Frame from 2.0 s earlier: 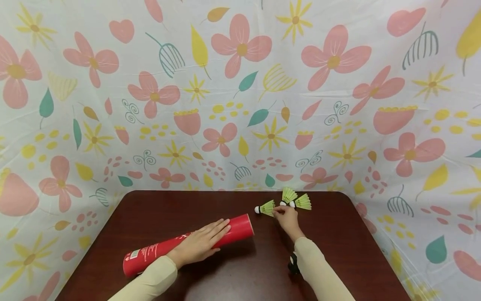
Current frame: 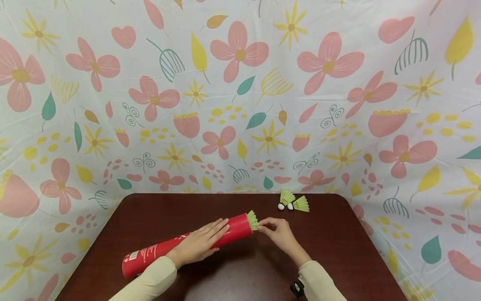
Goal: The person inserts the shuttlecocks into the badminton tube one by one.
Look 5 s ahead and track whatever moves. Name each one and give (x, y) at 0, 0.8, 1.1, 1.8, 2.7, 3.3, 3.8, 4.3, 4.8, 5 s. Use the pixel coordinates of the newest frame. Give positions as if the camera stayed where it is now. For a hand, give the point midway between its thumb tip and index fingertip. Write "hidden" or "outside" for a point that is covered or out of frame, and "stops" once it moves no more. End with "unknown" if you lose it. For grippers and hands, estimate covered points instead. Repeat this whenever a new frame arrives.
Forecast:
yellow shuttlecock: (300, 205) (300, 205) (300, 205) (300, 205) (300, 205) (300, 203) (297, 205) (297, 211) (294, 215) (290, 216)
right hand: (266, 227) (260, 229) (258, 229) (260, 231) (290, 204) (314, 204) (311, 209) (310, 212) (309, 216) (305, 217)

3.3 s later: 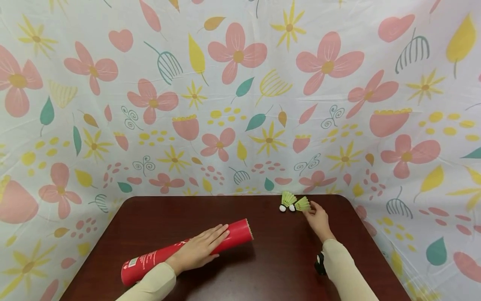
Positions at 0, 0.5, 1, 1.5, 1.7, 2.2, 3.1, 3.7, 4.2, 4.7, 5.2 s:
yellow shuttlecock: (301, 205) (298, 207) (298, 213) (296, 217) (291, 218) (279, 218) (260, 222) (251, 223) (250, 223) (247, 224) hidden
right hand: (315, 206) (313, 210) (312, 214) (311, 217) (307, 219) (294, 219) (277, 224) (264, 228) (263, 228) (258, 230) (256, 233)

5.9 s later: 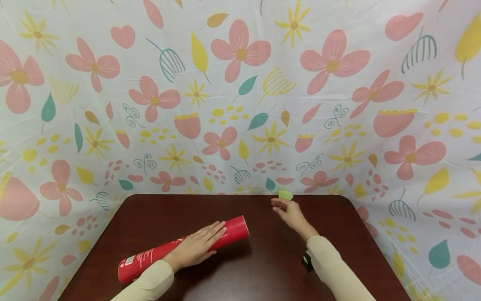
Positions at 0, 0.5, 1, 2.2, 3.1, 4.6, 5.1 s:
yellow shuttlecock: (285, 196) (284, 199) (284, 198) (274, 209) (257, 219) hidden hidden
right hand: (279, 205) (295, 195) (295, 198) (291, 210) (275, 223) (256, 231) (262, 230)

